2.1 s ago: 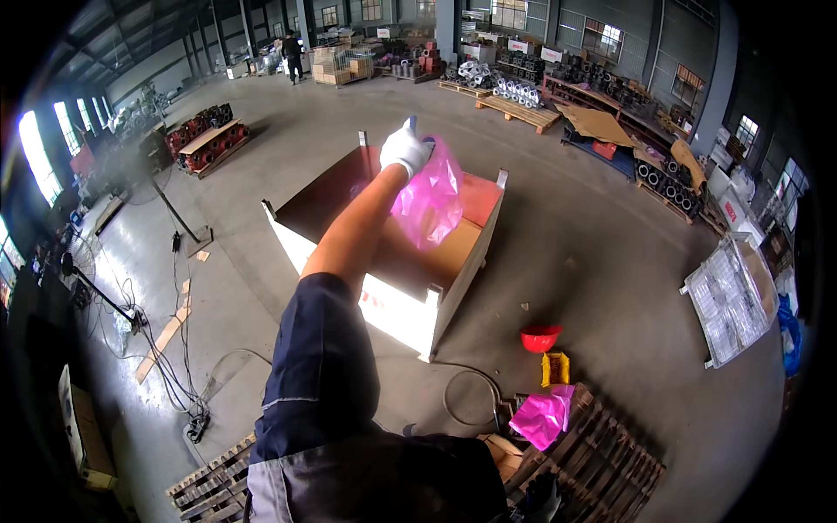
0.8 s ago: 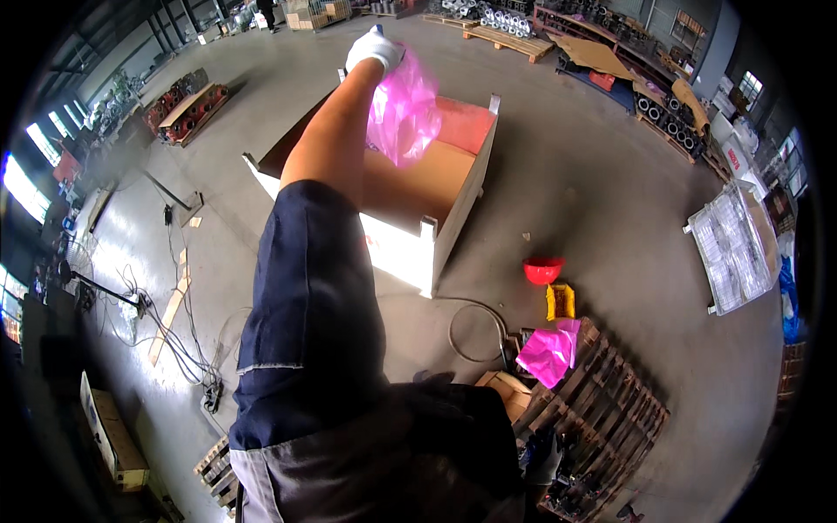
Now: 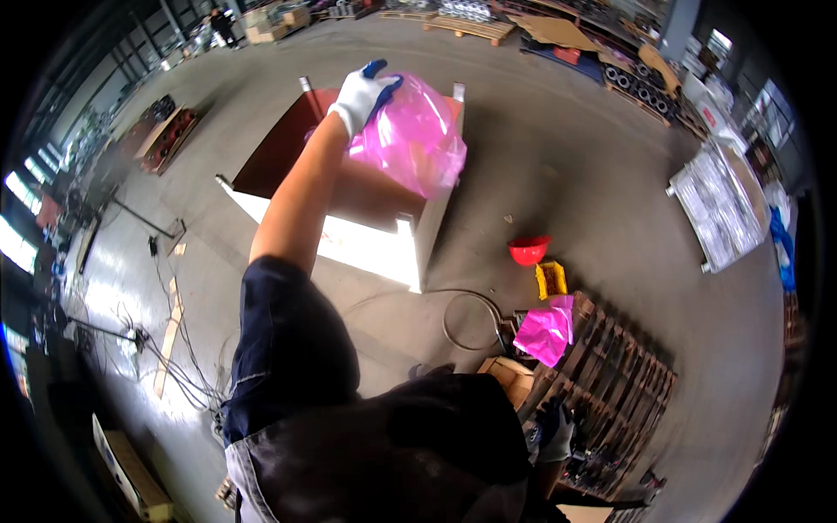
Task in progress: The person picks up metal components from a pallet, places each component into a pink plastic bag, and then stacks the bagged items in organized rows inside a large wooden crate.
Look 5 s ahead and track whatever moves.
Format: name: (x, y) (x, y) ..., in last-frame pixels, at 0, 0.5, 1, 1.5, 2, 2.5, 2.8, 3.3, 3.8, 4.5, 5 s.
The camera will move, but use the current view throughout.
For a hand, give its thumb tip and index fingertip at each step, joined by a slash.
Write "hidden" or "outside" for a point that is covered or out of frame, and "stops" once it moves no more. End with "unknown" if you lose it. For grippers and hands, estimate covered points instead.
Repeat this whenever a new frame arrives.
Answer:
pink plastic bag: (411, 136) (503, 242) (533, 305) (549, 330) (562, 337) (564, 342) (562, 342) (564, 341) (567, 352) (553, 361) (557, 357)
left hand: (400, 81)/(390, 65) (487, 178)/(484, 156) (540, 264)/(551, 239) (510, 262)/(520, 236) (523, 340)/(523, 283) (515, 296)/(520, 295) (519, 330)/(532, 318) (510, 319)/(522, 299) (477, 265)/(523, 282) (504, 316)/(516, 302) (511, 294)/(524, 288)
right hand: (561, 404)/(555, 400) (533, 337)/(589, 306) (541, 323)/(560, 312) (594, 355)/(591, 341) (593, 362)/(588, 350) (605, 381)/(602, 371) (585, 384)/(586, 370) (614, 392)/(614, 370) (602, 395)/(614, 376) (585, 401)/(594, 382) (611, 414)/(611, 397)

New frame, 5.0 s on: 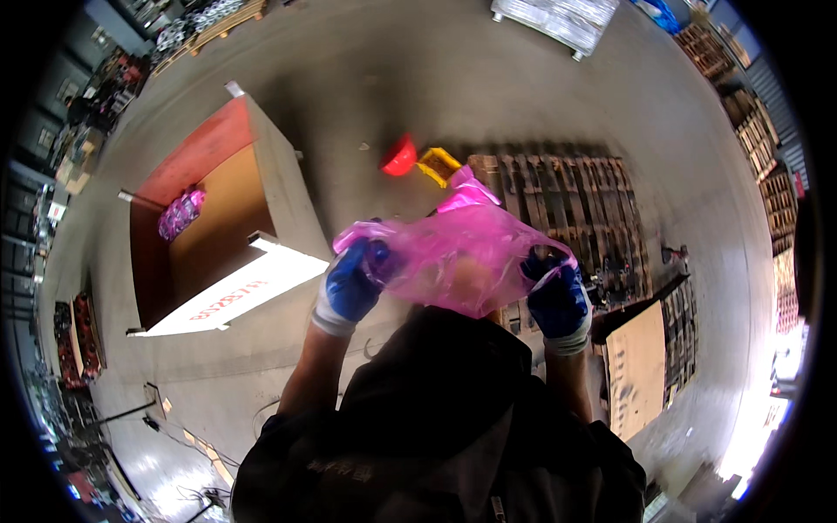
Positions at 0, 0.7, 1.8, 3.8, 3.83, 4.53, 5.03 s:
pink plastic bag: (458, 259) (565, 296) (490, 335) (427, 338) (427, 337) (447, 330) (485, 313)
black metal bracket component: hidden hidden (560, 285) (517, 317) (516, 317) (536, 323) (593, 325)
left hand: (360, 240)/(374, 221) (429, 289)/(425, 260) (464, 336)/(462, 337) (412, 350)/(406, 348) (413, 349)/(407, 348) (421, 328)/(422, 330) (452, 302)/(452, 297)
right hand: (567, 268)/(554, 251) (638, 374)/(635, 352) (547, 328)/(548, 332) (490, 313)/(493, 310) (491, 313)/(493, 310) (522, 339)/(524, 340) (583, 350)/(578, 343)

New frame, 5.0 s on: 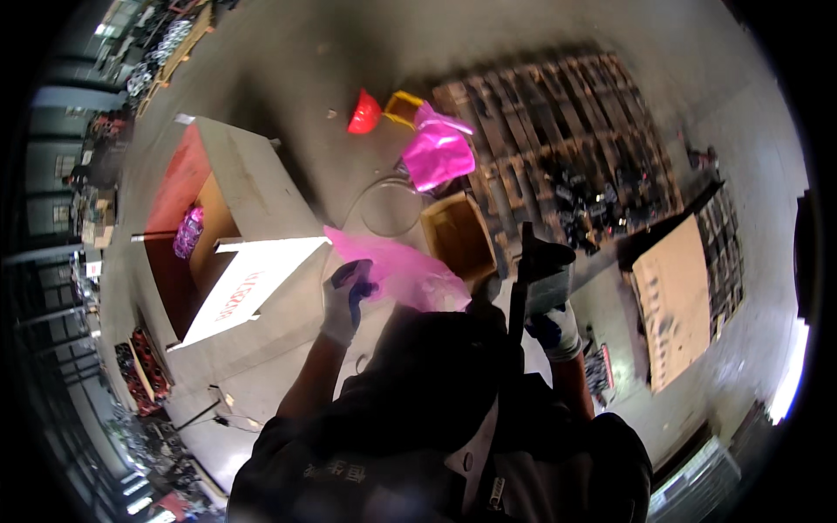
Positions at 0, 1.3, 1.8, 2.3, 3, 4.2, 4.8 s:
pink plastic bag: (405, 272) (238, 333) (222, 325) (197, 349) (175, 425) (241, 377) (228, 385)
black metal bracket component: (540, 275) (315, 323) (315, 353) (268, 384) (270, 340) (236, 344) (227, 379)
left hand: (356, 269)/(363, 262) (182, 301)/(181, 288) (158, 307)/(155, 287) (140, 338)/(131, 314) (224, 469)/(214, 453) (278, 470)/(278, 453) (185, 415)/(165, 393)
right hand: (538, 307)/(533, 297) (319, 368)/(317, 341) (324, 387)/(315, 360) (279, 398)/(267, 378) (295, 365)/(277, 333) (274, 355)/(249, 335) (257, 348)/(240, 321)

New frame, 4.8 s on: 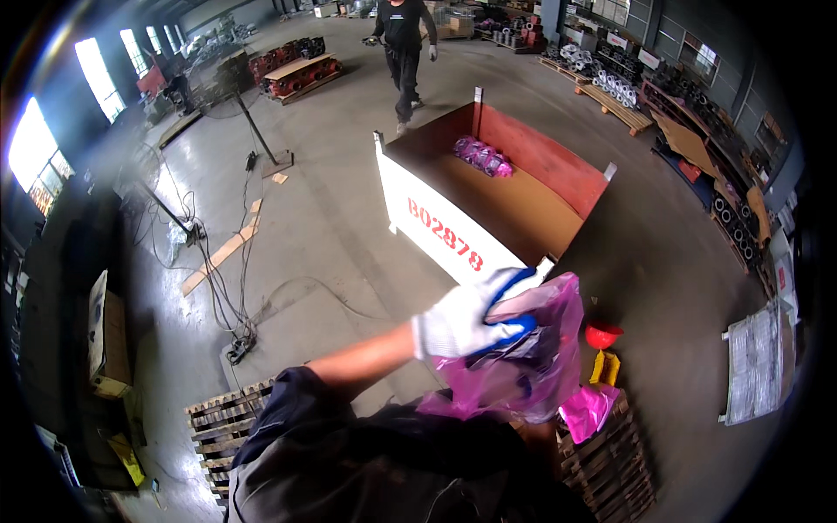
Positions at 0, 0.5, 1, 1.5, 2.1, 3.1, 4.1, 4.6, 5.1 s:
pink plastic bag: (517, 356) (519, 334) (521, 295) (516, 262) (481, 230) (447, 211) (440, 184) (452, 200) (447, 210)
black metal bracket component: (513, 346) (502, 332) (507, 293) (503, 269) (474, 236) (428, 225) (427, 202) (429, 205) (432, 208)
left hand: (520, 325)/(524, 272) (507, 299)/(514, 288) (504, 249)/(508, 251) (502, 251)/(503, 231) (452, 225)/(456, 211) (418, 230)/(425, 224) (393, 184)/(417, 183) (399, 196)/(424, 195) (408, 198)/(426, 200)
right hand: (529, 367)/(555, 347) (514, 336)/(530, 315) (518, 301)/(525, 280) (497, 281)/(502, 264) (459, 264)/(462, 251) (472, 201)/(469, 180) (482, 230)/(480, 220) (544, 205)/(556, 188) (481, 174)/(496, 137)

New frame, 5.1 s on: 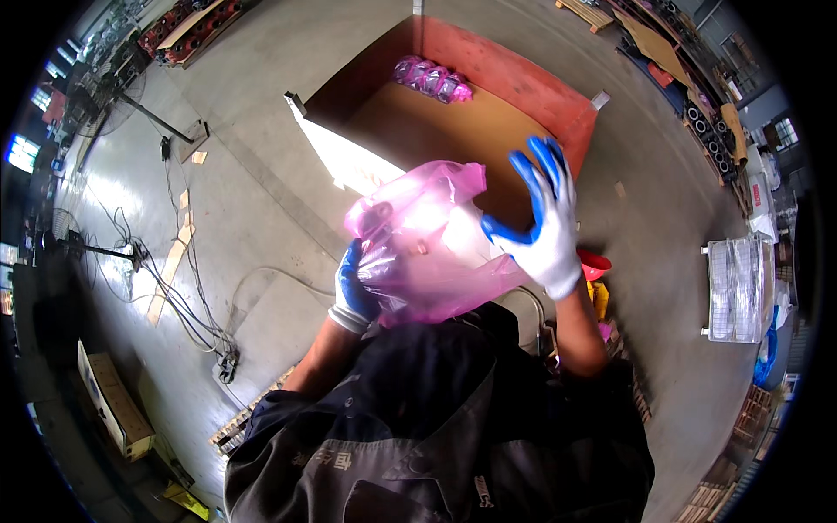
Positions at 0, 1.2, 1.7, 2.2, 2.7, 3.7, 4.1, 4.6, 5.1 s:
pink plastic bag: (421, 245) (399, 258) (417, 210) (452, 158) (482, 132) (508, 142) (515, 179) (478, 163) (465, 151)
black metal bracket component: (399, 246) (391, 257) (413, 211) (450, 160) (481, 131) (508, 142) (513, 178) (478, 164) (465, 150)
left hand: (359, 240)/(386, 232) (379, 244)/(393, 230) (381, 180)/(408, 180) (441, 143)/(453, 145) (485, 127)/(490, 138) (484, 154)/(505, 150) (502, 180)/(512, 183) (479, 128)/(477, 122) (375, 56)/(367, 42)
right hand: (484, 224)/(512, 156) (446, 288)/(448, 279) (439, 202)/(432, 193) (469, 178)/(475, 162) (476, 160)/(492, 157) (483, 163)/(488, 168) (485, 185)/(488, 192) (471, 183)/(474, 177) (468, 170)/(469, 170)

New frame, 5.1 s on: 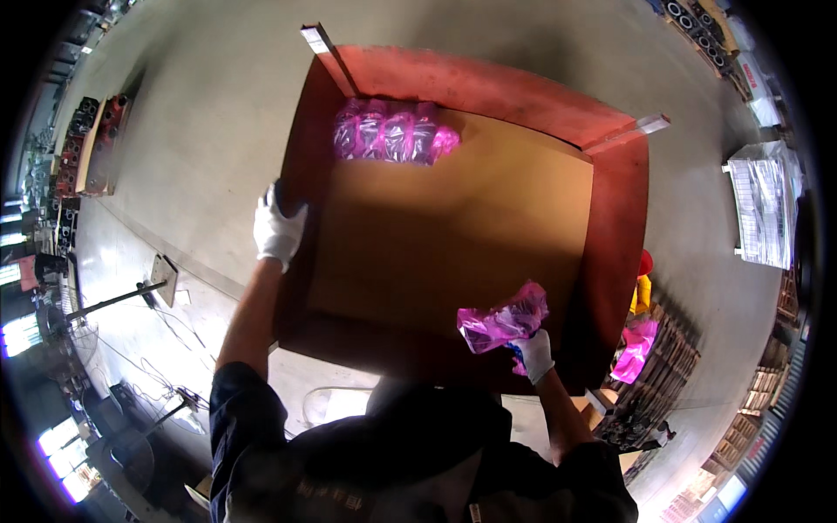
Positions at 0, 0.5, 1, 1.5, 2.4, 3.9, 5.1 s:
pink plastic bag: (502, 320) (478, 179) (451, 138) (451, 139) (451, 139) (451, 139) hidden
black metal bracket component: (502, 322) (478, 180) (451, 137) (448, 139) (448, 139) (448, 139) hidden
left hand: (305, 205)/(277, 180) (285, 172)/(275, 163) (268, 183)/(258, 176) (285, 175)/(270, 163) (474, 392)/(467, 385) (597, 434)/(594, 423) (656, 364)/(660, 356)
right hand: (510, 337)/(510, 331) (492, 196)/(494, 195) (461, 144)/(467, 146) (474, 221)/(490, 201) (482, 435)/(482, 433) (522, 478)/(516, 476) (632, 390)/(636, 387)

